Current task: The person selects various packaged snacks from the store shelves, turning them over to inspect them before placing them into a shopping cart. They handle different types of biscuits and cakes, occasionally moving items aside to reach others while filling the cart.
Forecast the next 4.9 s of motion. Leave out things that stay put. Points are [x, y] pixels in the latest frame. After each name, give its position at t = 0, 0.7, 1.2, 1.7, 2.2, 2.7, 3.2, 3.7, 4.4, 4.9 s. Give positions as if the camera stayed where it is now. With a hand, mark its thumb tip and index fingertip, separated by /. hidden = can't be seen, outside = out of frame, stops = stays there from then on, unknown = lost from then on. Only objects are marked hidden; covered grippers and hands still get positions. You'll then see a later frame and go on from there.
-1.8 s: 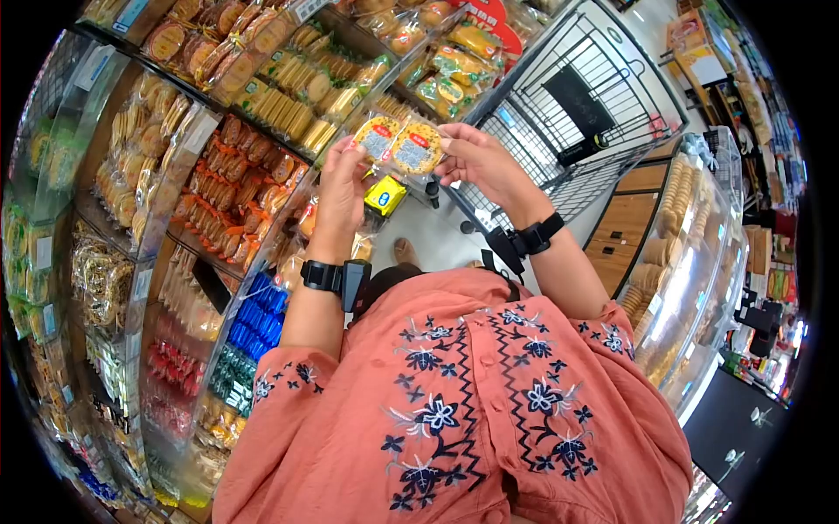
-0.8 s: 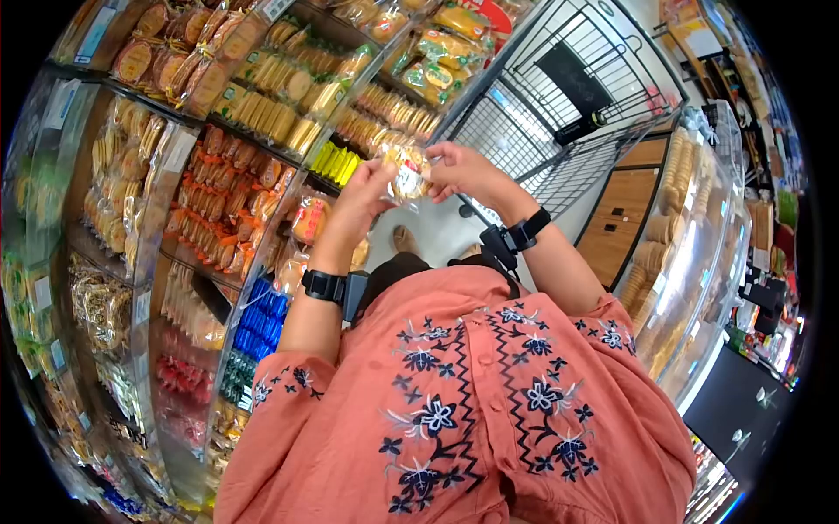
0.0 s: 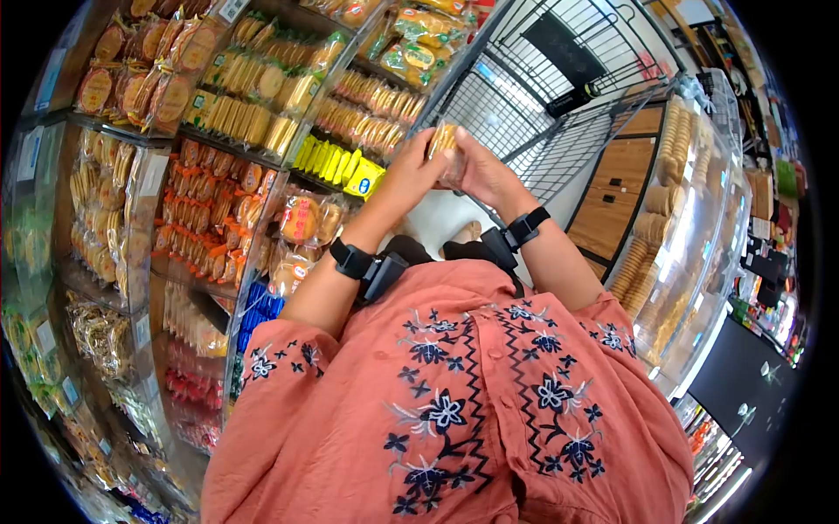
yellow cracker packets with red and white labels: [444, 147] [438, 146] [393, 131] [426, 129] [435, 160] [422, 153] [371, 106] [365, 99] [365, 94] [360, 92]
gray wire shopping cart: [544, 85] [544, 85] [544, 85] [544, 85] [544, 85] [544, 85] [544, 85] [544, 85] [528, 95] [540, 100]
left hand: [450, 153]/[437, 130] [442, 154]/[427, 136] [391, 131]/[378, 117] [417, 123]/[423, 116] [429, 145]/[434, 139] [417, 142]/[413, 129] [371, 94]/[362, 95] [365, 91]/[343, 85] [380, 109]/[352, 75] [383, 125]/[367, 89]
right hand: [461, 128]/[433, 135] [461, 130]/[446, 136] [493, 132]/[481, 139] [508, 132]/[506, 122] [452, 129]/[443, 128] [432, 143]/[434, 130] [490, 150]/[484, 149] [496, 160]/[490, 162] [474, 213]/[478, 194] [488, 212]/[480, 202]

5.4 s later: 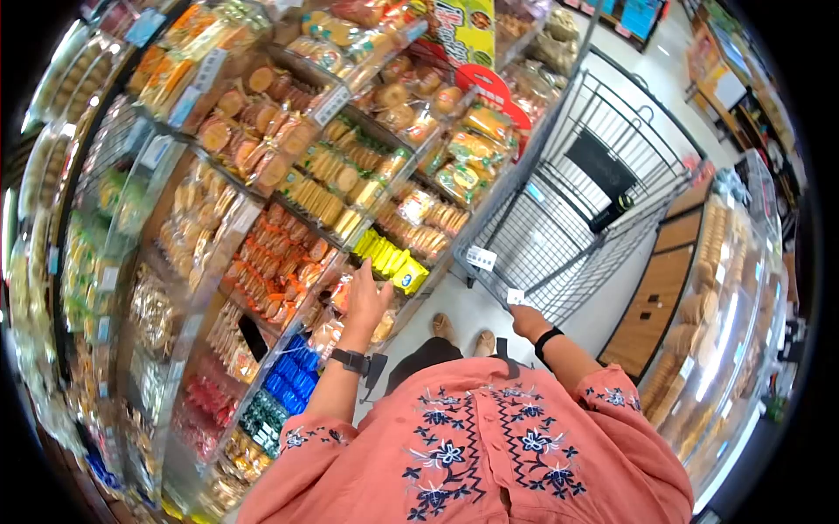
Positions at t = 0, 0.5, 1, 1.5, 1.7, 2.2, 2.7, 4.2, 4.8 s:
gray wire shopping cart: [577, 203] [585, 202] [573, 196] [517, 174] stops
round brown biscuit packet with red-orange label: hidden hidden [258, 158] [258, 158] [258, 158] [258, 158] [251, 158] [238, 249] [230, 243]
left hand: [388, 284]/[367, 258] [379, 341]/[356, 320] [358, 341]/[344, 328] [308, 313]/[306, 304] [300, 308]/[301, 297] [293, 357]/[293, 351] [290, 358]/[290, 353] [202, 255]/[209, 249] [208, 262]/[209, 254]
right hand: [515, 319]/[512, 314] [521, 324]/[518, 318] [524, 325]/[521, 317] [401, 233]/[404, 227] [306, 187]/[307, 175] [257, 161]/[250, 145] [247, 154]/[241, 146] [233, 234]/[240, 234] [235, 241]/[236, 239]

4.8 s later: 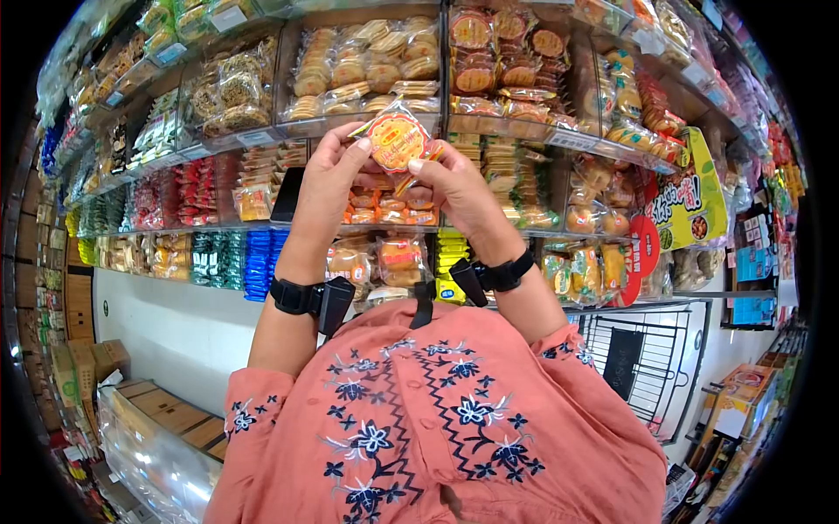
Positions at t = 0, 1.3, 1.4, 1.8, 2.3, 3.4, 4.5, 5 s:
round brown biscuit packet with red-orange label: [397, 143] [479, 73] [475, 74] [468, 82] [473, 80] [475, 88] stops
pale round biscuit in clear orange-printed wrapper: hidden [351, 88] [351, 88] [351, 88] [351, 82] [349, 141] [364, 164] [349, 159]
left hand: [367, 141]/[369, 128] [363, 156]/[364, 148] [362, 159]/[363, 150] [345, 124]/[337, 114] [360, 89]/[343, 76] [329, 144]/[337, 127] [334, 175]/[333, 158] [342, 177]/[342, 158]
right hand: [416, 159]/[411, 150] [499, 83]/[504, 69] [498, 88]/[503, 69] [497, 85]/[500, 61] [493, 87]/[497, 63] [386, 134]/[382, 121] [389, 151]/[368, 142] [377, 161]/[365, 146]

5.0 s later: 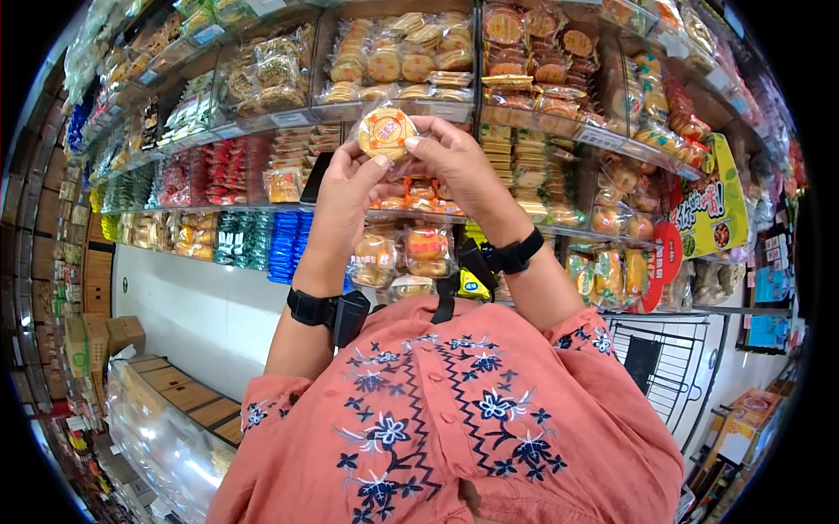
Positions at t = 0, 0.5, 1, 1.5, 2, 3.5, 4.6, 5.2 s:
pale round biscuit in clear orange-printed wrapper: [387, 134] [385, 149] [359, 137] [344, 147] [335, 146] [405, 12] [397, 72] [400, 118]
pale round biscuit in clear orange-printed wrapper: hidden hidden hidden hidden hidden hidden [383, 73] [365, 118]
left hand: [378, 152]/[378, 136] [360, 152]/[366, 143] [345, 144]/[352, 140] [338, 153]/[347, 150] [338, 136]/[353, 129] [430, 34]/[425, 16] [379, 68]/[401, 57] [357, 107]/[373, 101]
right hand: [412, 139]/[401, 127] [411, 147]/[399, 134] [390, 134]/[392, 131] [373, 148]/[381, 145] [364, 147]/[372, 142] [451, 178]/[446, 175] [437, 124]/[443, 117] [419, 134]/[420, 142]

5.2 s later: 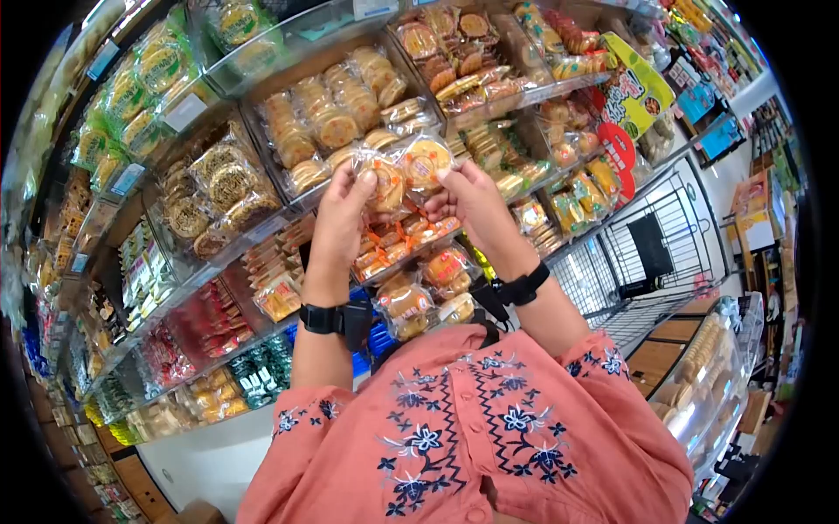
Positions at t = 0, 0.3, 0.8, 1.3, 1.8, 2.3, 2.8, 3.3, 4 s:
pale round biscuit in clear orange-printed wrapper: [425, 164] [422, 166] [412, 183] [412, 195] [453, 217] [510, 241] [571, 290] [576, 303] [513, 333]
pale round biscuit in clear orange-printed wrapper: [378, 182] [361, 174] [366, 186] [372, 197] [392, 207] [455, 246] [547, 288] [568, 306] [506, 337]
left hand: [369, 174]/[372, 162] [345, 176]/[348, 159] [347, 187]/[346, 174] [349, 196]/[350, 180] [376, 210]/[377, 197] [444, 268]/[435, 238] [542, 309]/[520, 284] [564, 321]/[538, 286] [505, 348]/[487, 325]
right hand: [443, 171]/[442, 177] [441, 174]/[436, 178] [431, 185]/[426, 190] [431, 201]/[424, 201] [467, 231]/[465, 216] [532, 252]/[519, 240] [588, 298]/[573, 285] [591, 321]/[572, 303] [558, 338]/[563, 323]

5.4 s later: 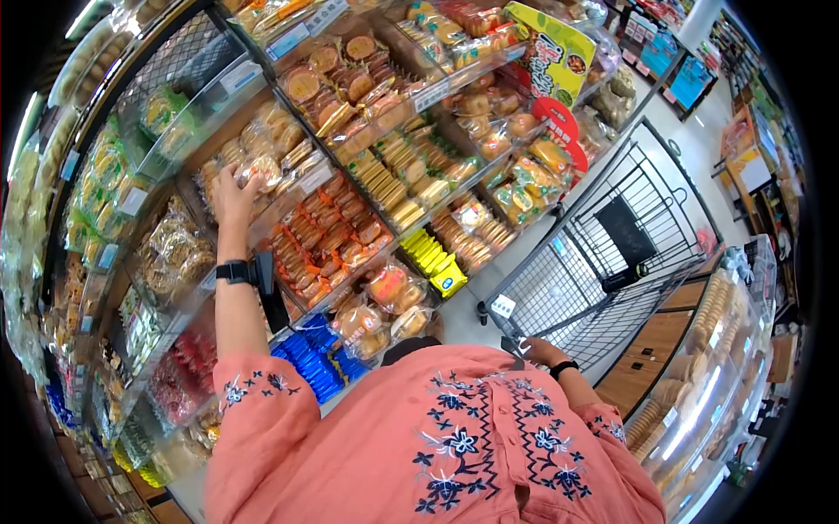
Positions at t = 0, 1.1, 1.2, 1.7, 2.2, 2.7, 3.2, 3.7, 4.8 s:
left hand: [258, 177]/[232, 165] [335, 110]/[323, 100] [336, 111]/[323, 100] [343, 112]/[327, 106] [378, 93]/[349, 75] [371, 82]/[347, 85] [372, 88]/[347, 85] [370, 95]/[350, 57] [385, 65]/[361, 37]
right hand: [523, 357]/[521, 348] [500, 278]/[498, 275] [497, 275]/[494, 271] [479, 266]/[476, 263] [463, 252]/[458, 250] [460, 250]/[456, 248] [461, 254]/[458, 251] stops

